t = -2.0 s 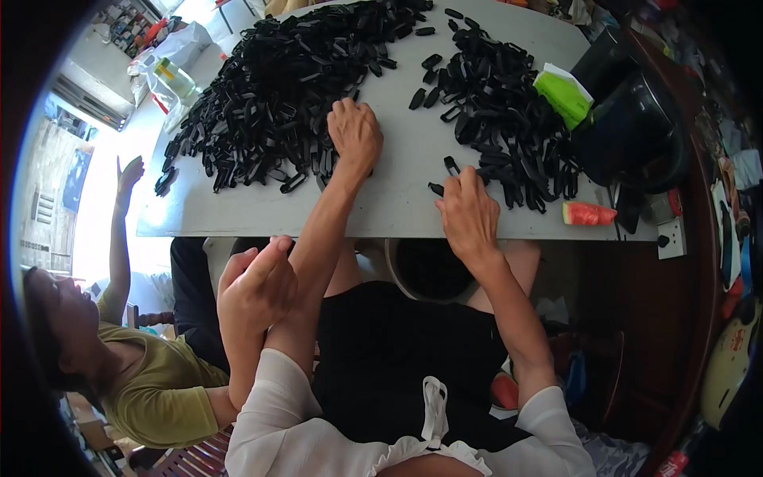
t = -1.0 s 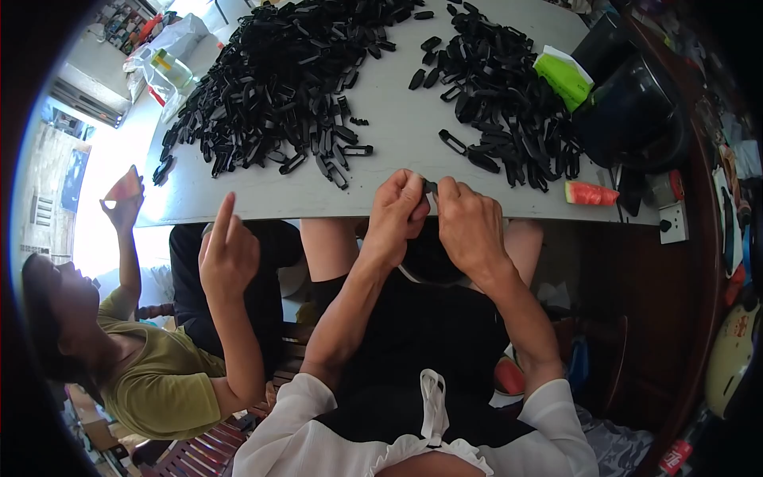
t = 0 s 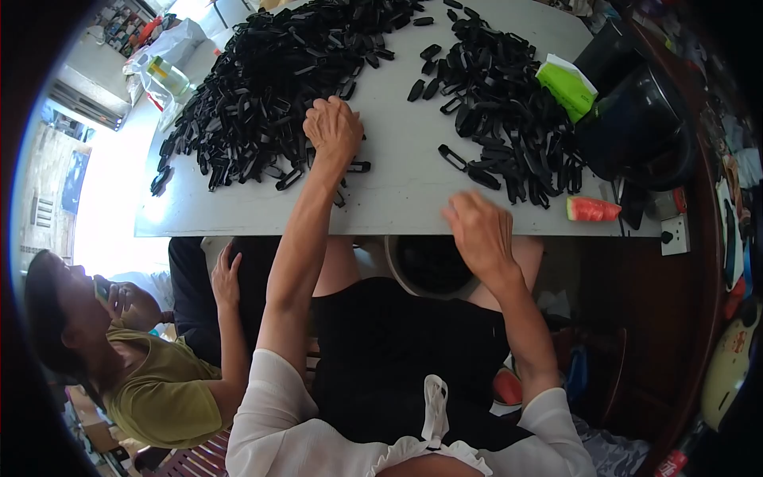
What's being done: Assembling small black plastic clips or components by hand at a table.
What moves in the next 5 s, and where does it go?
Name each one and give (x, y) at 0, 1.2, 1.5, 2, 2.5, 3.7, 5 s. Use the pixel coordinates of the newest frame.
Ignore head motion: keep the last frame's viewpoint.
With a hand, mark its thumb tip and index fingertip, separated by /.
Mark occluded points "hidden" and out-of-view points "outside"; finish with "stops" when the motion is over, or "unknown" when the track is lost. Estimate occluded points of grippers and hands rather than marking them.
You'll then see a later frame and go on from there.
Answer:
watermelon slice: (593, 210) (593, 210) (593, 210) (593, 210) (593, 210) (624, 359) (654, 375)
black plastic clip body: hidden (424, 196) (423, 199) (428, 226) hidden hidden hidden
black plastic clip frame: (452, 156) (445, 192) (435, 197) (431, 228) hidden hidden hidden
left hand: (354, 115)/(334, 109) (410, 178)/(432, 198) (412, 184)/(429, 204) (425, 206)/(436, 216) (467, 231)/(473, 214) (543, 366)/(550, 322) (626, 382)/(645, 350)
right hand: (444, 215)/(457, 209) (442, 195)/(455, 189) (438, 205)/(453, 211) (435, 245)/(445, 233) (444, 272)/(463, 269) (644, 375)/(635, 352) (648, 402)/(660, 384)

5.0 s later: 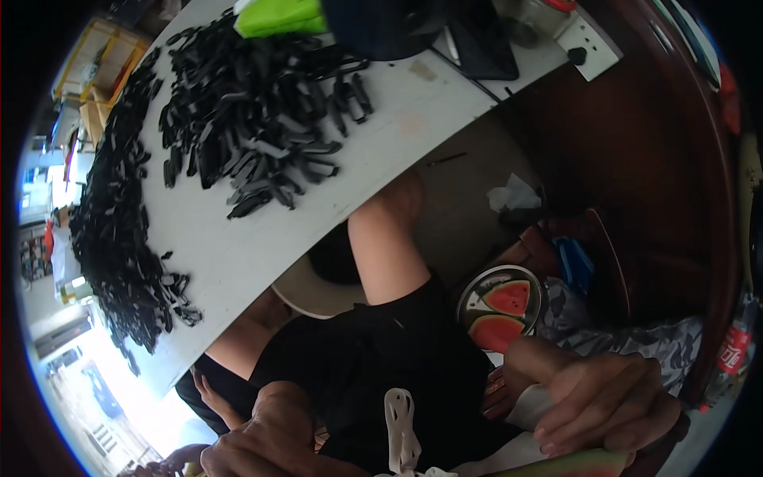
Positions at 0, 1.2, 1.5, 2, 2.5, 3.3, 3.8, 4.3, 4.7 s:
watermelon slice: (566, 466) (432, 118) (419, 122) stops
black plastic clip body: (162, 123) (162, 123) (162, 123) (162, 123) (162, 123) (162, 123) (217, 164) (192, 210) (230, 267)
black plastic clip frame: hidden hidden hidden hidden hidden (222, 201) (222, 201) (234, 220) (249, 242)
left hand: outside (396, 160)/(376, 134) (381, 183)/(345, 137) (205, 213)/(202, 208) (191, 111)/(186, 100) (177, 197)/(173, 179) (204, 185)/(198, 177) (183, 239)/(171, 232) (228, 298)/(215, 289)
right hand: (594, 463)/(616, 438) (498, 83)/(473, 91) (507, 106)/(497, 99) (300, 195)/(300, 197) (260, 216)/(258, 213) (273, 230)/(270, 228) (248, 222)/(245, 221) (221, 209)/(214, 200) (249, 256)/(240, 240)

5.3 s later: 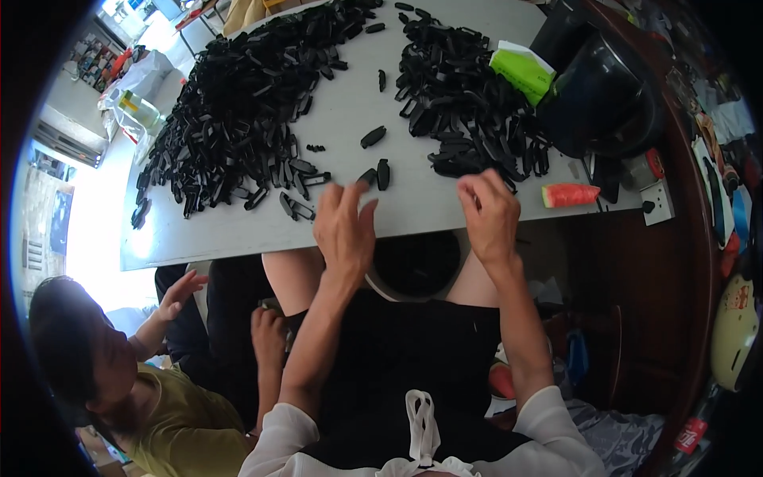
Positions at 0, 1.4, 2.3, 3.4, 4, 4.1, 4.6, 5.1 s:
black plastic clip body: (366, 179) (395, 231) (408, 252) hidden hidden hidden hidden hidden
black plastic clip body: (383, 174) (383, 174) (383, 174) (387, 206) (389, 241) (393, 233) (398, 234) (394, 244)
black plastic clip frame: hidden (408, 226) (414, 251) hidden hidden hidden hidden hidden
black plastic clip frame: hidden (434, 169) (434, 169) (426, 194) (407, 233) (428, 228) (409, 229) (398, 241)
left hand: (369, 205)/(364, 190) (387, 223)/(400, 226) (396, 241)/(417, 238) (386, 203)/(398, 191) (375, 211)/(402, 234) (373, 206)/(406, 234) (385, 214)/(406, 242) (395, 231)/(401, 252)
right hand: (460, 192)/(462, 185) (406, 229)/(419, 227) (413, 260)/(398, 253) (440, 171)/(435, 164) (412, 237)/(423, 230) (417, 232)/(431, 226) (415, 232)/(426, 236) (412, 253)/(419, 249)

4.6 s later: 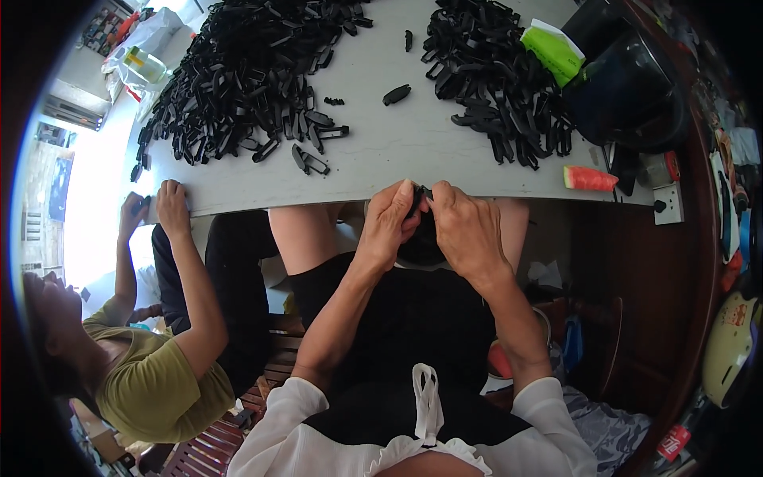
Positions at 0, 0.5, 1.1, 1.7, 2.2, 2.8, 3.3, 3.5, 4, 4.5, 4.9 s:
black plastic clip body: (416, 198) (414, 209) (412, 223) hidden hidden hidden hidden hidden hidden hidden hidden
black plastic clip body: (397, 94) (397, 94) (397, 94) (399, 96) (399, 128) (382, 158) (398, 166) (397, 169) (423, 192) hidden hidden
black plastic clip frame: (427, 194) (415, 206) (400, 222) hidden hidden hidden hidden hidden hidden hidden hidden
black plastic clip frame: hidden hidden hidden (464, 120) (442, 115) (420, 135) (411, 162) (402, 170) (428, 194) hidden hidden
left hand: (405, 176)/(423, 208) (412, 195)/(415, 218) (390, 201)/(402, 197) (397, 105)/(392, 92) (398, 126)/(407, 118) (369, 132)/(404, 153) (385, 147)/(406, 168) (385, 151)/(400, 174) (408, 176)/(429, 184) (385, 110)/(390, 96) (371, 17)/(361, 6)
right hand: (433, 199)/(445, 204) (427, 220)/(434, 217) (406, 236)/(414, 233) (476, 140)/(478, 141) (455, 117)/(456, 113) (426, 146)/(421, 129) (419, 170)/(422, 162) (415, 177)/(421, 179) (424, 209)/(414, 183) (437, 233)/(448, 222) (460, 147)/(454, 129)

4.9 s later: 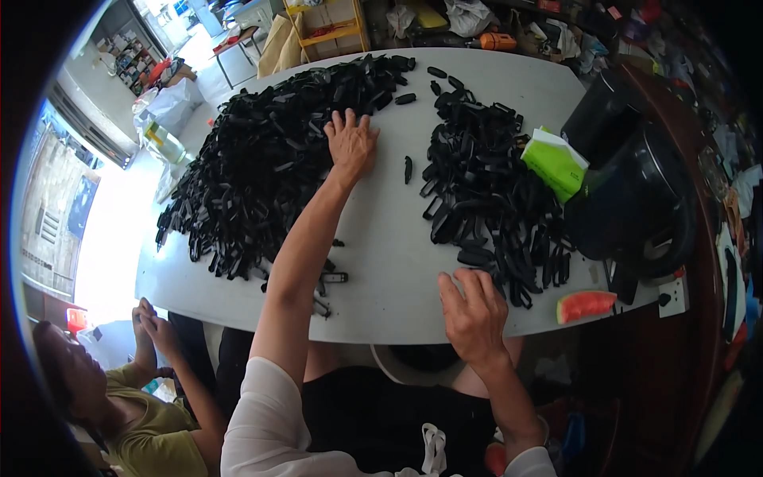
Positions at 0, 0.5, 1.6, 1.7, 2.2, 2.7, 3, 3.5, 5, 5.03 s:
black plastic clip body: hidden hidden (399, 224) (405, 217) (415, 338) hidden hidden hidden hidden hidden
black plastic clip frame: hidden hidden (445, 243) (453, 259) (482, 339) (455, 340) (486, 337) (431, 353) (415, 373) (415, 373)
black plastic clip body: hidden hidden (389, 282) (389, 282) (389, 282) (373, 271) (403, 325) (404, 350) (408, 372) (410, 374)
left hand: (373, 131)/(364, 117) (391, 183)/(387, 171) (397, 230)/(389, 222) (401, 224)/(392, 215) (408, 338)/(409, 324) (373, 283)/(387, 271) (404, 315)/(414, 310) (417, 345)/(422, 346) (396, 358)/(415, 359) (399, 361)/(418, 363)
right hand: (452, 291)/(446, 276) (448, 236)/(437, 214) (445, 252)/(454, 240) (451, 270)/(458, 259) (488, 343)/(478, 334) (461, 343)/(449, 335) (477, 334)/(477, 333) (427, 345)/(438, 345) (407, 388)/(407, 362) (414, 386)/(408, 360)

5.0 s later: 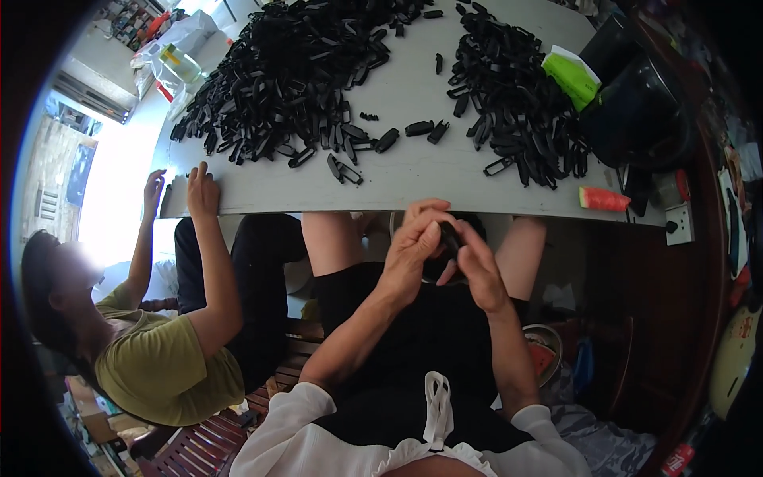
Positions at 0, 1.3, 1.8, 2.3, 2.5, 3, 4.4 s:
black plastic clip body: (386, 140) (429, 191) (439, 216) (427, 215) (426, 214) (426, 226) hidden
black plastic clip frame: (498, 166) (462, 191) (451, 206) (446, 211) (439, 213) (434, 233) hidden
left hand: (437, 222)/(453, 231) (414, 176)/(434, 181) (426, 206)/(445, 210) (419, 202)/(433, 204) (421, 205)/(433, 210) (424, 211)/(430, 213) (410, 170)/(413, 161)
right hand: (452, 247)/(442, 227) (453, 194)/(451, 187) (446, 208)/(454, 205) (442, 213)/(454, 211) (442, 218)/(453, 217) (427, 245)/(438, 221) (343, 454)/(332, 424)

